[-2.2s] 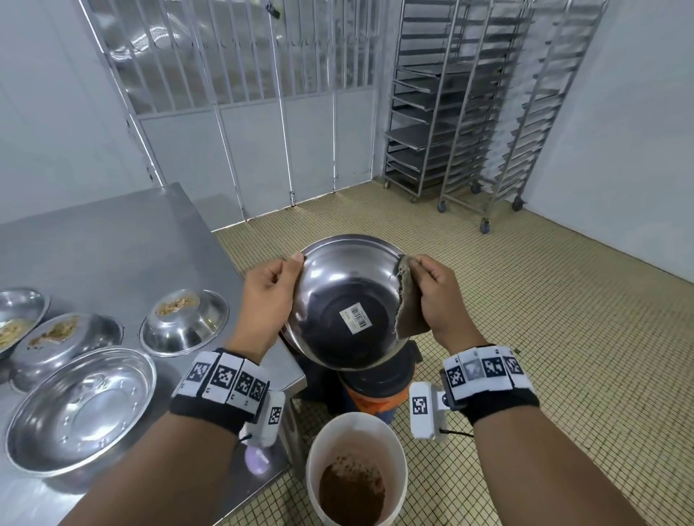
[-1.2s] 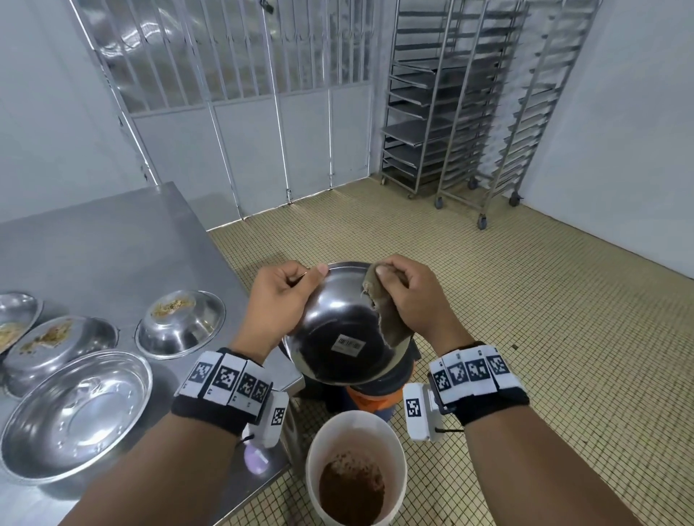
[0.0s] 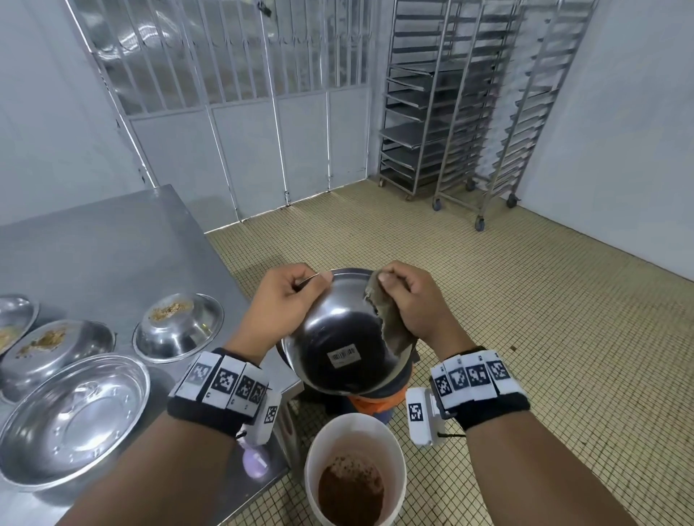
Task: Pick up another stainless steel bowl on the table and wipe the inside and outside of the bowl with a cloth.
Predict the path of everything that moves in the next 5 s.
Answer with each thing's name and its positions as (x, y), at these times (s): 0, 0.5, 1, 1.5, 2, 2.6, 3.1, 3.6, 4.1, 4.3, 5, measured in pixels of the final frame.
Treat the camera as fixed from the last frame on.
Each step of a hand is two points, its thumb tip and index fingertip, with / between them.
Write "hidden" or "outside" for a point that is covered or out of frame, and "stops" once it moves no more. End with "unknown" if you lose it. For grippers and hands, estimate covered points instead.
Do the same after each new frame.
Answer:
stainless steel bowl with barcode sticker: (346, 331) (344, 313) (337, 318) (343, 315) (342, 332) (344, 303) (335, 312) (351, 340) (358, 341) (362, 349) (346, 333)
gray-brown cloth: (388, 312) (396, 300) (393, 309) (403, 308) (392, 317) (369, 309) (362, 311) (351, 333) (354, 331) (363, 331) (324, 367)
left hand: (329, 271)/(320, 292) (303, 252)/(301, 284) (305, 257)/(299, 284) (298, 260)/(291, 292) (321, 272)/(305, 305) (297, 249)/(289, 266) (297, 305)/(305, 269) (305, 317)/(318, 285) (308, 320)/(317, 289) (312, 324)/(322, 297) (297, 301)/(309, 282)
right hand: (383, 273)/(374, 285) (395, 262)/(383, 272) (393, 270)/(380, 282) (402, 270)/(390, 284) (389, 277)/(377, 289) (377, 271)/(371, 279) (362, 280)/(353, 278) (351, 310)/(358, 302) (342, 333)/(356, 308) (358, 326)/(359, 321) (330, 367)/(317, 357)

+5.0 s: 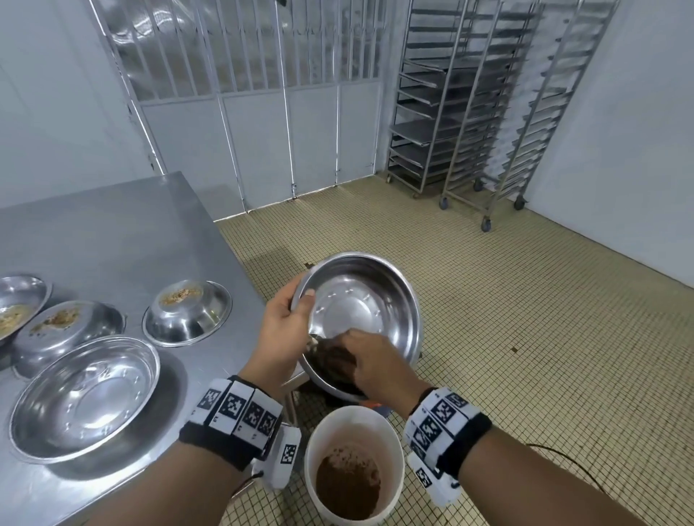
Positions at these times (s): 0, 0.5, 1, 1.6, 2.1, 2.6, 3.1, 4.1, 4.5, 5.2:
stainless steel bowl with barcode sticker: (357, 324) (356, 322) (345, 330) (349, 328) (354, 338) (360, 351) (365, 354) (364, 352) (364, 341) (364, 340)
gray-brown cloth: (333, 357) (359, 329) (356, 389) (362, 316) (366, 344) (370, 310) (388, 299) (392, 309) (401, 312) (397, 295)
left hand: (310, 291)/(322, 272) (313, 287)/(321, 270) (307, 296)/(319, 281) (302, 290)/(315, 277) (309, 299)/(321, 286) (314, 306)/(328, 294) (320, 306)/(336, 292) (326, 297)/(343, 287) (319, 293)/(335, 281) (333, 294)/(345, 290)
right hand: (339, 357)/(327, 347) (375, 312)/(364, 301) (346, 390)/(335, 381) (373, 306)/(352, 293) (357, 328)/(349, 306) (370, 292)/(374, 289) (404, 273)/(413, 278) (391, 302)/(394, 293) (392, 303)/(401, 296) (393, 292)/(395, 292)

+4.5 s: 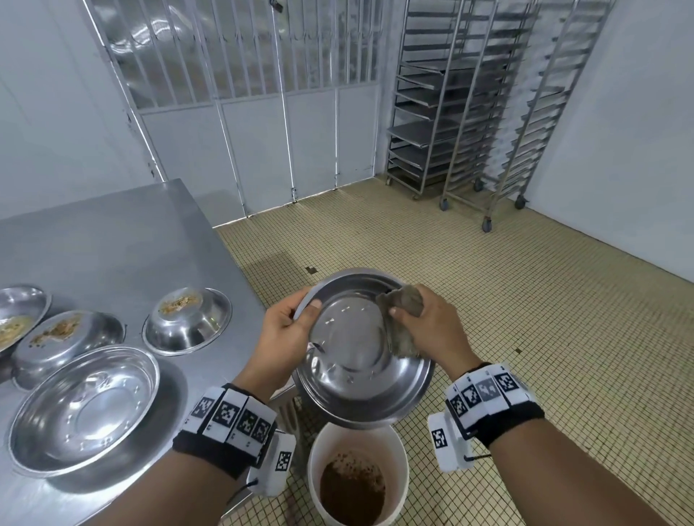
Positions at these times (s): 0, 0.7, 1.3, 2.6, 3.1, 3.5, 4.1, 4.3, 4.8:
stainless steel bowl with barcode sticker: (363, 348) (363, 347) (367, 340) (359, 311) (357, 315) (352, 294) (357, 306) (368, 316) (363, 330)
gray-brown cloth: (400, 318) (396, 301) (405, 299) (407, 301) (405, 292) (403, 295) (401, 291) (398, 276) (398, 287)
left hand: (317, 300)/(333, 287) (331, 301)/(342, 297) (329, 291)/(345, 286) (314, 273)/(327, 269) (315, 272)/(327, 269) (308, 259)/(322, 256) (313, 271)/(322, 278) (320, 278)/(328, 289) (325, 286)/(337, 276)
right hand: (391, 309)/(400, 301) (392, 298)/(394, 297) (395, 290)/(402, 285) (399, 281)/(411, 280) (393, 275)/(400, 275) (397, 273)/(406, 271) (392, 274)/(408, 272) (390, 263)/(401, 258) (398, 282)/(394, 280)

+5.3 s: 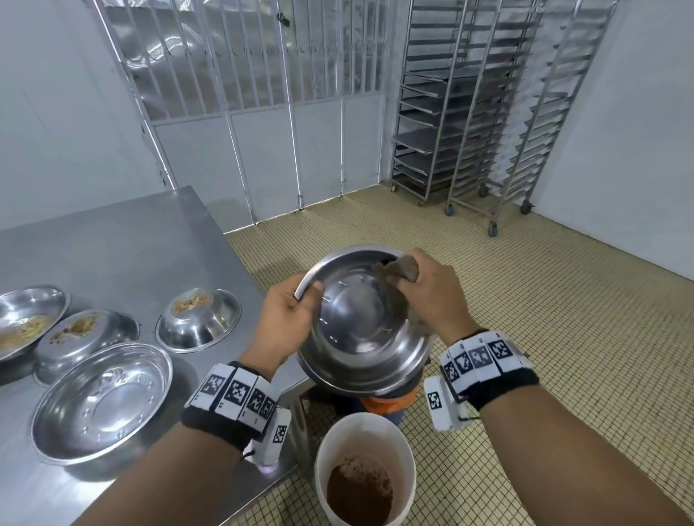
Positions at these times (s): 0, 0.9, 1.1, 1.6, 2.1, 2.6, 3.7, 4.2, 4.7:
stainless steel bowl with barcode sticker: (363, 321) (346, 299) (354, 312) (340, 301) (352, 308) (357, 307) (356, 307) (352, 294) (356, 311)
gray-brown cloth: (398, 280) (396, 311) (400, 285) (389, 314) (401, 287) (404, 280) (403, 285) (403, 286) (393, 270)
left hand: (316, 281)/(327, 286) (295, 272)/(309, 275) (305, 279)/(316, 285) (286, 288)/(300, 285) (303, 269)/(318, 270) (306, 277)/(317, 281) (306, 277)/(320, 277) (300, 275)/(314, 270) (316, 267)/(328, 263)
right hand: (390, 274)/(398, 269) (390, 294)/(406, 283) (392, 276)/(407, 266) (386, 294)/(395, 290) (397, 274)/(403, 268) (397, 269)/(410, 261) (394, 270)/(404, 266) (394, 270)/(406, 265) (392, 266)/(388, 262)

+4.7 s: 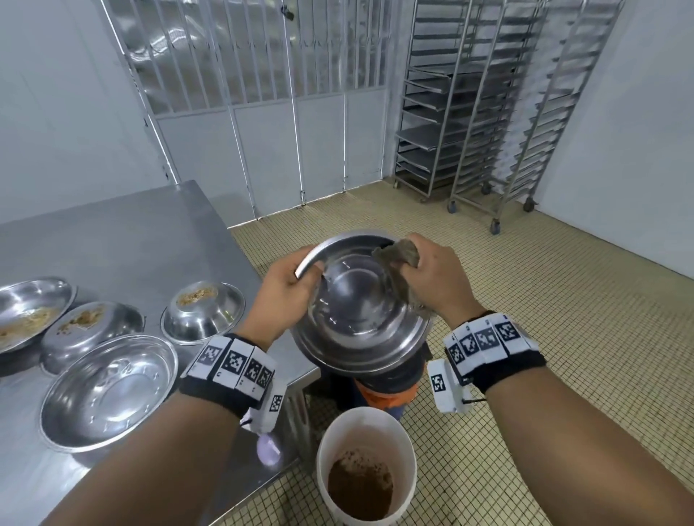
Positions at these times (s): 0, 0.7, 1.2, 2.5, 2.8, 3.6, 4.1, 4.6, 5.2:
stainless steel bowl with barcode sticker: (361, 304) (359, 281) (361, 285) (355, 286) (354, 306) (343, 341) (335, 313) (324, 317) (302, 318)
gray-brown cloth: (398, 264) (408, 276) (409, 260) (404, 285) (393, 272) (356, 346) (348, 330) (369, 358) (351, 321)
left hand: (322, 260)/(334, 256) (306, 252)/(323, 247) (308, 260)/(321, 262) (306, 260)/(318, 247) (314, 256)/(330, 255) (313, 293)/(323, 298) (297, 271)/(310, 276) (289, 283)/(300, 275) (255, 291)/(265, 298)
right hand: (397, 260)/(394, 256) (402, 262)/(418, 255) (401, 247)/(414, 244) (400, 265)/(409, 261) (389, 261)/(397, 258) (355, 322)/(350, 309) (365, 356)/(354, 336) (372, 366)/(364, 352) (351, 320)/(344, 310)

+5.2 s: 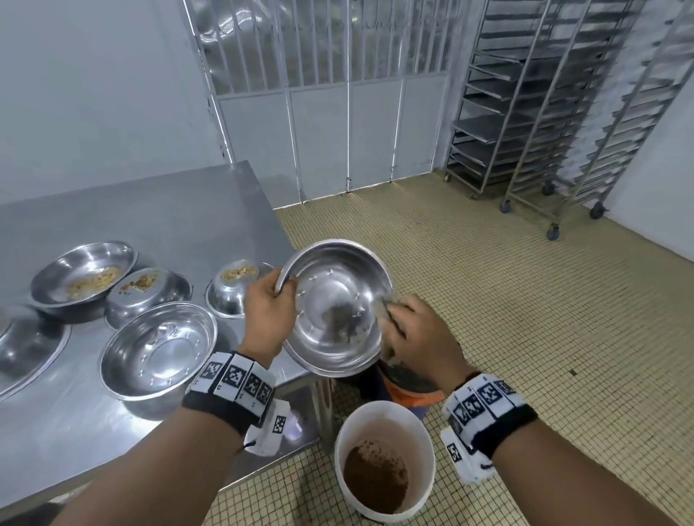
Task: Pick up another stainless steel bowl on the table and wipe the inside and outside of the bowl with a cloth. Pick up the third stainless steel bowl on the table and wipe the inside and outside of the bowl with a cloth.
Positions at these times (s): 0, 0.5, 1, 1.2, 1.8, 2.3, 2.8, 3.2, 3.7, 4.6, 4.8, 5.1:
stainless steel bowl with barcode sticker: (335, 308) (346, 353) (280, 402) (234, 399) (63, 430) (9, 436) (24, 428) (31, 430) stops
gray-brown cloth: (384, 318) (378, 297) (304, 335) (266, 342) (94, 380) (41, 383) (32, 350) (19, 338) (3, 324) outside outside outside
large stainless steel bowl with crumbs on its base: (22, 349) (22, 349) (22, 349) (22, 349) (22, 349) (22, 349) (22, 349) (22, 349) outside outside outside outside
left hand: (292, 276)/(301, 285) (294, 319)/(307, 313) (212, 375)/(218, 369) (144, 396)/(150, 382) outside outside outside outside outside outside outside outside
right hand: (384, 317)/(378, 305) (394, 282)/(384, 275) (308, 331)/(318, 342) (270, 340)/(280, 352) (92, 370)/(106, 371) (43, 373)/(61, 368) (28, 337)/(52, 343) outside/(19, 332) outside/(4, 324) outside outside outside/(13, 297)

